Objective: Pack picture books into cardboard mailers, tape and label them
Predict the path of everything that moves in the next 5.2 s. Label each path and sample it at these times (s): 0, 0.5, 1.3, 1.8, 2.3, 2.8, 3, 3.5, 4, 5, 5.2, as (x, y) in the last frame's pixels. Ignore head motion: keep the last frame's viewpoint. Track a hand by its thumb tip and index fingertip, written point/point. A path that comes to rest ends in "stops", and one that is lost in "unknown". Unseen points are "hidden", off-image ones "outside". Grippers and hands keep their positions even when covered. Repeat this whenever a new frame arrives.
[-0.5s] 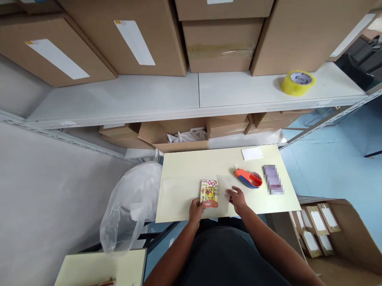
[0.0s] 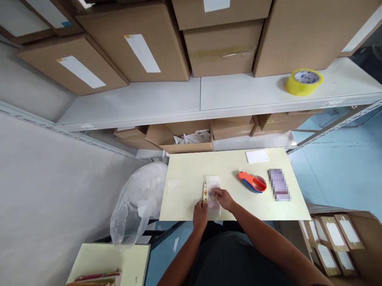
small colorful picture book: (211, 195) (212, 196) (211, 192) (206, 196) (196, 199) (198, 194) (191, 193) (180, 193) (179, 193) (170, 163) (171, 164)
clear bubble wrap sheet: (197, 195) (199, 196) (200, 190) (194, 191) (189, 196) (192, 191) (186, 190) (181, 192) (181, 193) (172, 163) (172, 163)
left hand: (205, 204)/(205, 202) (207, 206)/(204, 202) (224, 207)/(218, 192) (208, 205)/(210, 200) (192, 210)/(192, 204) (208, 210)/(202, 196) (193, 205)/(194, 197) (177, 197)/(176, 192) (177, 197)/(179, 195) (178, 177)/(179, 164) (183, 176)/(180, 166)
right hand: (217, 197)/(209, 191) (219, 198)/(209, 191) (223, 193)/(213, 190) (215, 189)/(208, 187) (203, 187)/(200, 177) (208, 183)/(214, 175) (205, 179)/(209, 179) (191, 190)/(194, 189) (187, 191)/(190, 191) (197, 192)/(201, 191) (208, 198)/(211, 198)

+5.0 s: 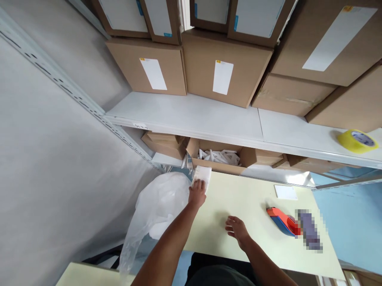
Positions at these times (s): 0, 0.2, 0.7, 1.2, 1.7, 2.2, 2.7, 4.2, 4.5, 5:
left hand: (203, 195)/(206, 180) (209, 196)/(206, 183) (220, 233)/(218, 218) (243, 259)/(231, 241) outside unknown
right hand: (226, 219)/(227, 217) (235, 228)/(236, 228) (254, 234)/(248, 224) (240, 246)/(236, 231) outside unknown

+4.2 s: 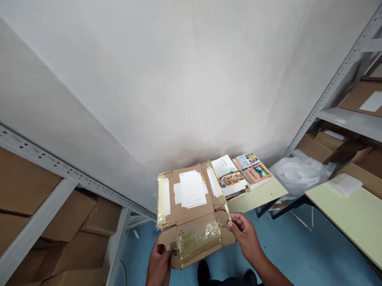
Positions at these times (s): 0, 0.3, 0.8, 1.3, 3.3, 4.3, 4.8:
small cardboard mailer box with white labels: (192, 211) (240, 204) (317, 211) (379, 219) (379, 216) outside outside
left hand: (175, 245)/(169, 237) (218, 224)/(207, 215) (291, 209)/(279, 199) (338, 199)/(332, 195) unknown
right hand: (228, 221)/(227, 219) (289, 222)/(279, 214) outside/(368, 244) outside outside outside outside

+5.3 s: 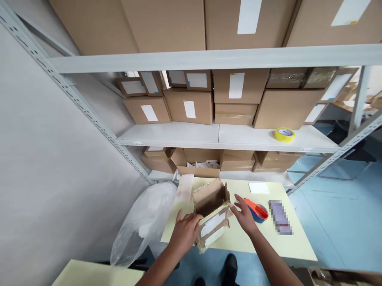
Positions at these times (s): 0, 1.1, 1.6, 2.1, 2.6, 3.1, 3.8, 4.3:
small cardboard mailer box with white labels: (212, 213) (208, 219) (208, 226) (208, 229) (209, 228) (212, 224) (217, 215) (217, 214)
left hand: (197, 224)/(204, 221) (194, 225)/(193, 215) (195, 221)/(197, 210) (193, 226)/(196, 218) (193, 227)/(193, 214) (195, 223)/(193, 213) (203, 203)/(199, 201) (201, 205)/(197, 200)
right hand: (232, 204)/(234, 197) (216, 251)/(214, 231) (221, 252)/(217, 246) (228, 231)/(226, 225) (225, 209)/(228, 198) (227, 216)/(227, 211) (230, 206)/(228, 198) (232, 206)/(230, 200)

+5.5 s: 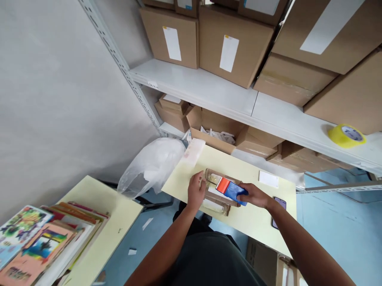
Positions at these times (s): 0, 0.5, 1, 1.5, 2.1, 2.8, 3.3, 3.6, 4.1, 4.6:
orange and blue tape dispenser: (232, 190) (228, 190) (234, 190) (231, 188) (231, 189) (238, 191) (245, 196) (244, 193) (251, 199) (251, 203)
left hand: (205, 178)/(205, 171) (209, 179)/(213, 180) (200, 173)/(202, 177) (202, 176)/(202, 178) (214, 192)/(206, 170) (215, 197)/(218, 171) (215, 197)/(219, 172) (214, 199)/(222, 173) (207, 195)/(215, 172) (218, 197)/(224, 176)
right hand: (238, 198)/(236, 194) (235, 198)/(233, 194) (240, 196)/(239, 193) (237, 194)/(235, 191) (237, 194)/(235, 190) (238, 192)/(240, 192) (246, 198)/(252, 200) (242, 195)/(248, 198) (252, 202)/(259, 204) (250, 204)/(256, 207)

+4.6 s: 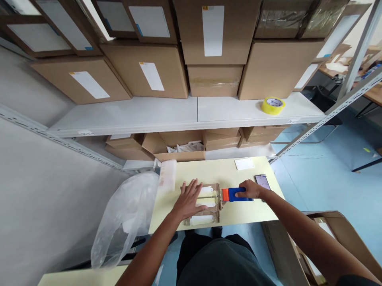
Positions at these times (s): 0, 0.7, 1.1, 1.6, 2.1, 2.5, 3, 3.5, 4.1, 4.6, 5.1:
small cardboard mailer box with white labels: (202, 204) (200, 203) (201, 203) (200, 205) (201, 206) (199, 188) (201, 192) (199, 195) (196, 200) (194, 190) (199, 191)
orange and blue tape dispenser: (236, 195) (241, 196) (230, 196) (239, 187) stops
left hand: (206, 207)/(204, 184) (215, 204)/(219, 189) (215, 204)/(220, 190) (214, 204)/(219, 191) (190, 194)/(179, 185) (183, 192)/(173, 184) (183, 208)/(179, 201) (185, 190)/(186, 182) (200, 186)/(194, 186) (187, 184)/(191, 183) (191, 205)/(195, 204)
right hand: (235, 196)/(242, 195) (240, 199)/(246, 197) (228, 195)/(232, 191) (242, 195)/(239, 189) (217, 204)/(214, 192) (218, 194)/(218, 184) (218, 206)/(219, 199) (217, 204)/(218, 196) (214, 204)/(217, 198) (217, 201)/(217, 193) (216, 194)/(220, 188)

